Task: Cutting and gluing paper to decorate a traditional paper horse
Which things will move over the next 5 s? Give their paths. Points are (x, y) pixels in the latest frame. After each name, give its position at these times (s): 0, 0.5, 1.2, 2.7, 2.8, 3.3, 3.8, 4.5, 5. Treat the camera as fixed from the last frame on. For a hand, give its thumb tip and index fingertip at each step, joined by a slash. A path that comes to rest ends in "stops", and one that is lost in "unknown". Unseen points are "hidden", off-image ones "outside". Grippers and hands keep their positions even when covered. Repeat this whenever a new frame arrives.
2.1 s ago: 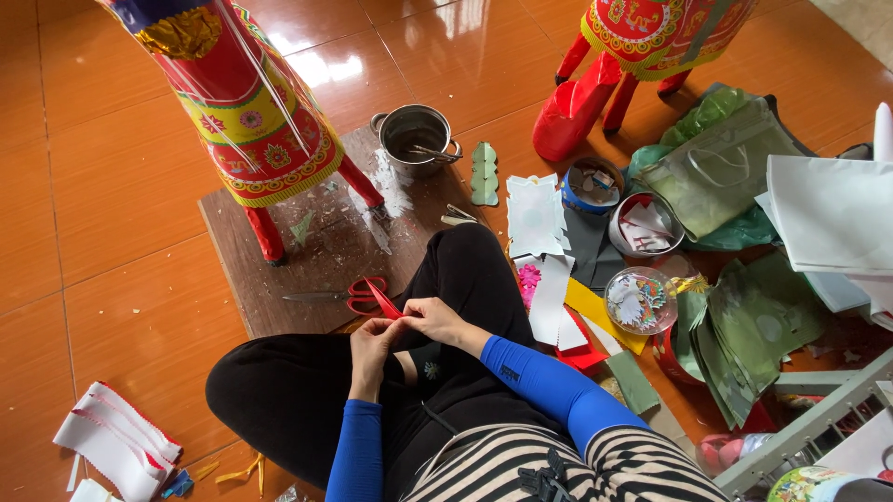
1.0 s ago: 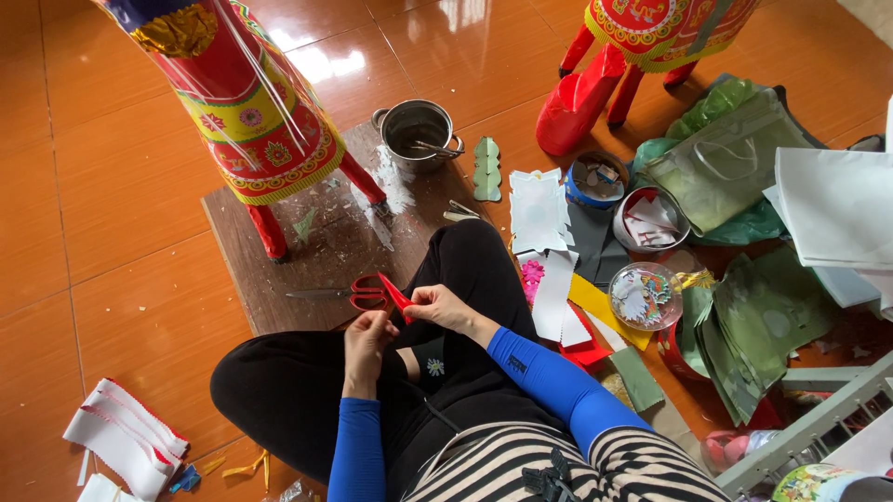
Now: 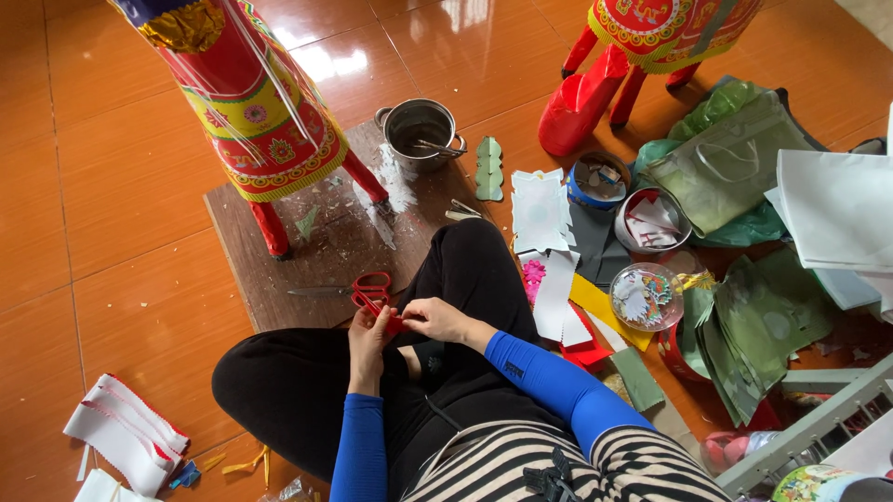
red paper cone: (389, 322) (395, 322) (398, 309) (405, 298) (404, 301) (404, 311) (402, 324) (401, 312) (403, 294)
left hand: (386, 304)/(378, 301) (381, 301)/(379, 300) (381, 302)/(383, 298) (378, 313)/(382, 310) (377, 312)/(384, 313) (385, 311)/(391, 311) (401, 317)/(396, 310) (401, 319)/(400, 293) (397, 312)/(381, 283)
right hand: (402, 322)/(402, 325) (402, 326)/(391, 310) (404, 309)/(407, 321) (413, 293)/(410, 291) (414, 295)/(412, 293) (413, 303)/(411, 300) (402, 325)/(404, 318) (400, 332)/(400, 329) (410, 321)/(398, 317)

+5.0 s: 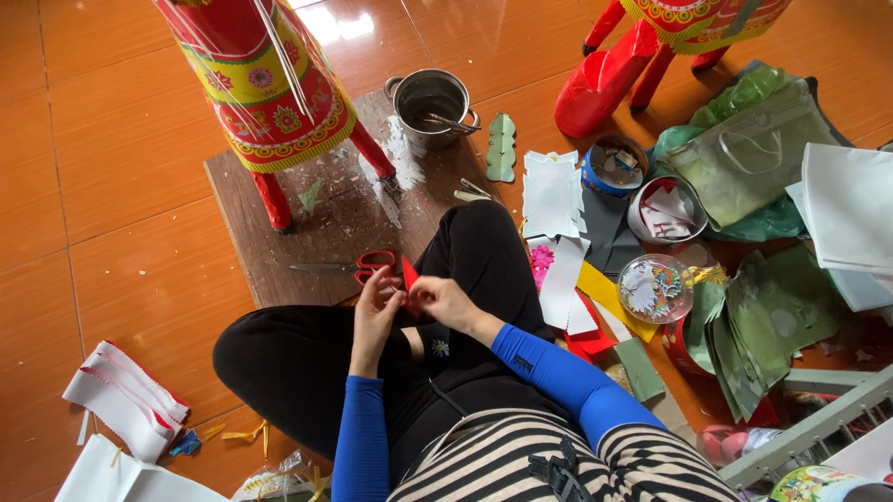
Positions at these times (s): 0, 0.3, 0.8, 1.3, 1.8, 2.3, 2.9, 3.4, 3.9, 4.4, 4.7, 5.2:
red paper cone: (409, 276) (413, 265) (406, 257) (368, 229) (369, 230) (387, 234) (390, 233) (372, 236) (361, 245) (355, 235) stops
red paper cone: (384, 281) (385, 281) (383, 278) (391, 300) (391, 300) (391, 300) (391, 300) (391, 300) (397, 325) (396, 264) (393, 269) (375, 253)
small cream stapler: (472, 191) (472, 191) (472, 191) (472, 209) (402, 226) (396, 252) (391, 247) (387, 243) (395, 248) (403, 253) (402, 256) (413, 272)
left hand: (402, 294)/(387, 264) (410, 294)/(411, 290) (402, 286)/(408, 285) (358, 259)/(364, 261) (361, 265)/(363, 265) (374, 262)/(377, 260) (381, 267)/(382, 257) (371, 276)/(367, 272) (370, 271)/(357, 269) (386, 280)/(388, 257) (399, 290)/(389, 277) (386, 270)/(377, 265)
right hand: (416, 304)/(404, 300) (409, 290)/(412, 274) (405, 286)/(410, 260) (464, 214)/(474, 204) (405, 240)/(399, 233) (381, 274)/(384, 267) (379, 269)/(384, 264) (381, 248)/(378, 246) (396, 324)/(392, 307) (391, 267)/(389, 253) (390, 269)/(384, 260) (386, 258)/(390, 254)

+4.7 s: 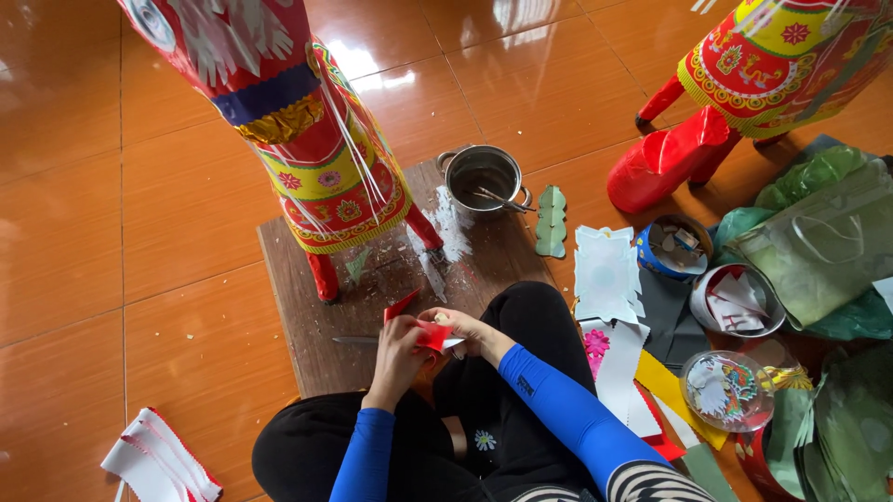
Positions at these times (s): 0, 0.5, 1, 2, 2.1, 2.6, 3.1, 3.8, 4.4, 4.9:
red paper cone: (435, 337) (418, 319) (418, 314) (413, 333) (413, 332) (410, 326) (419, 295) (419, 306) (406, 299) (429, 305)
small cream stapler: (442, 319) (454, 337) (452, 332) (446, 342) (445, 340) (441, 324) (436, 307) (432, 310) (431, 309) (432, 317)
left hand: (436, 351)/(428, 338) (424, 329)/(415, 322) (405, 322)/(403, 322) (413, 329)/(410, 314) (413, 332)/(409, 315) (408, 324)/(407, 311) (416, 323)/(422, 325) (410, 321)/(417, 325) (395, 316)/(399, 319) (410, 320)/(413, 318)
right hand: (428, 328)/(421, 317) (425, 317)/(428, 312) (435, 305)/(437, 301) (413, 335)/(415, 329) (413, 335)/(414, 329) (410, 341)/(408, 334) (415, 320)/(419, 303) (413, 325)/(411, 293) (430, 299)/(425, 294) (414, 331)/(419, 327)

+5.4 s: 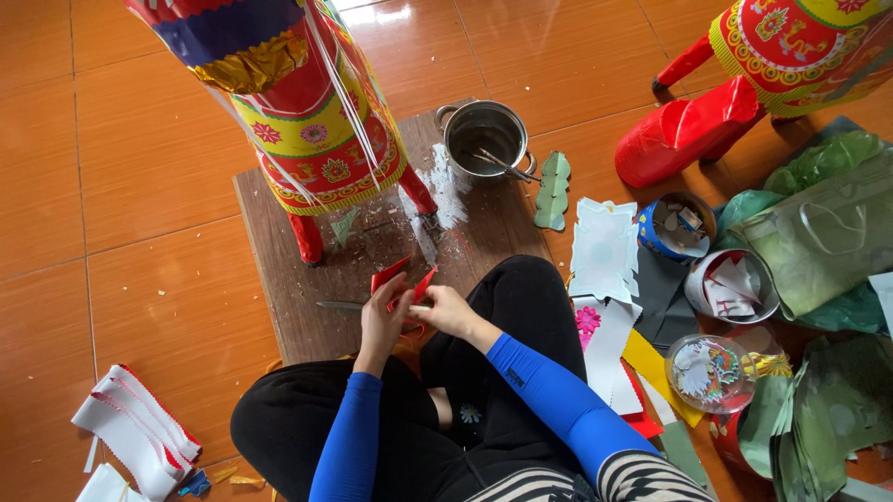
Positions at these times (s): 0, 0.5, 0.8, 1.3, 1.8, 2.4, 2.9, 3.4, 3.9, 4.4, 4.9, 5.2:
red paper cone: (421, 287) (378, 285) (380, 278) (397, 282) (397, 286) (398, 288) (427, 314) (420, 311) (425, 315) (425, 310) (411, 289) (381, 269)
small cream stapler: (451, 271) (466, 252) (480, 249) (504, 242) (533, 235) stops
left hand: (412, 291)/(406, 277) (368, 279)/(378, 282) (378, 289)/(386, 283) (392, 301)/(399, 292) (396, 304)/(402, 295) (396, 304)/(400, 298) (419, 321)/(426, 319) (418, 322)/(430, 325) (417, 322)/(427, 320) (411, 320)/(424, 318) (395, 302)/(404, 297) (372, 278)/(379, 272)
right hand: (407, 315)/(414, 308) (468, 252)/(470, 243) (514, 243)/(520, 239) (469, 179)/(470, 163) (444, 179)/(455, 151) (468, 201)/(475, 177) (436, 310)/(412, 301) (435, 317)/(431, 319) (440, 307)/(435, 309) (452, 299)/(442, 301) (444, 273)/(444, 272) (444, 276)/(439, 263)

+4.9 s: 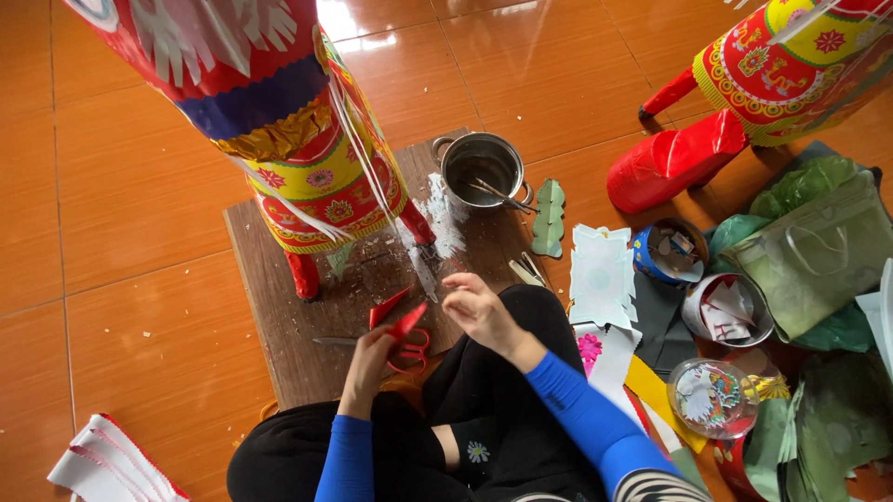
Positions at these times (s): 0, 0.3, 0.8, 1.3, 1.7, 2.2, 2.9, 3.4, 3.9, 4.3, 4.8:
red paper cone: (407, 322) (376, 303) (358, 291) (360, 306) (360, 310) (358, 315) (373, 309) (399, 308) (415, 308) (423, 313) (422, 320)
small gold paper cutout: hidden hidden hidden hidden hidden hidden (600, 320) (466, 281) (461, 302) (440, 317) (454, 317)
left hand: (392, 337)/(400, 330) (368, 314)/(374, 307) (361, 309)/(350, 303) (359, 319)/(362, 313) (357, 321)/(360, 317) (357, 324)/(351, 320) (375, 327)/(369, 317) (402, 328)/(395, 312) (421, 331)/(413, 311) (427, 333)/(419, 315) (423, 322)/(422, 325)
right hand: (442, 309)/(443, 308) (441, 308)/(436, 296) (566, 299)/(562, 290) (720, 382)/(720, 380) (687, 381)/(684, 382) (673, 380)/(681, 376) (601, 320)/(603, 315) (492, 286)/(469, 275) (457, 309)/(460, 295) (489, 292)/(438, 309) (464, 307)/(433, 293)

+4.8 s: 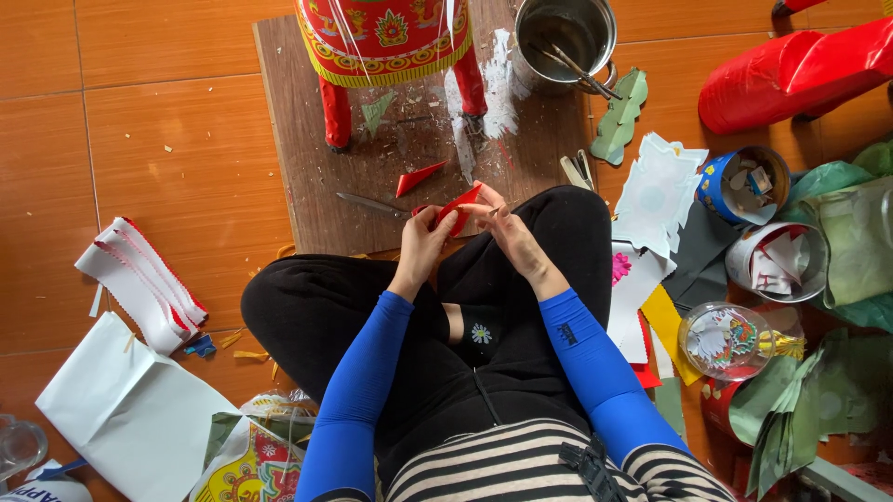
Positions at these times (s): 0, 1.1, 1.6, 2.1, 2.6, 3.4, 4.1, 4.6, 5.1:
red paper cone: (416, 179) (416, 179) (416, 179) (416, 179) (416, 179) (416, 179) (436, 187) (418, 157) (429, 188)
red paper cone: (456, 209) (449, 208) (449, 211) (448, 211) (448, 211) (474, 213) (469, 225) stops
left hand: (456, 212)/(454, 216) (447, 210)/(445, 215) (446, 211)/(445, 216) (448, 212)/(443, 220) (440, 221)/(444, 218) (465, 204)/(460, 196) (431, 198)/(427, 184) (420, 175)/(415, 173) (421, 191)/(421, 183)
right hand: (507, 202)/(473, 183) (459, 232)/(453, 203) (464, 225)/(459, 197) (476, 214)/(462, 197) (496, 194)/(489, 172) (511, 134)/(513, 114) (489, 55)/(518, 34) (521, 102)/(543, 83) (484, 185)/(474, 130)

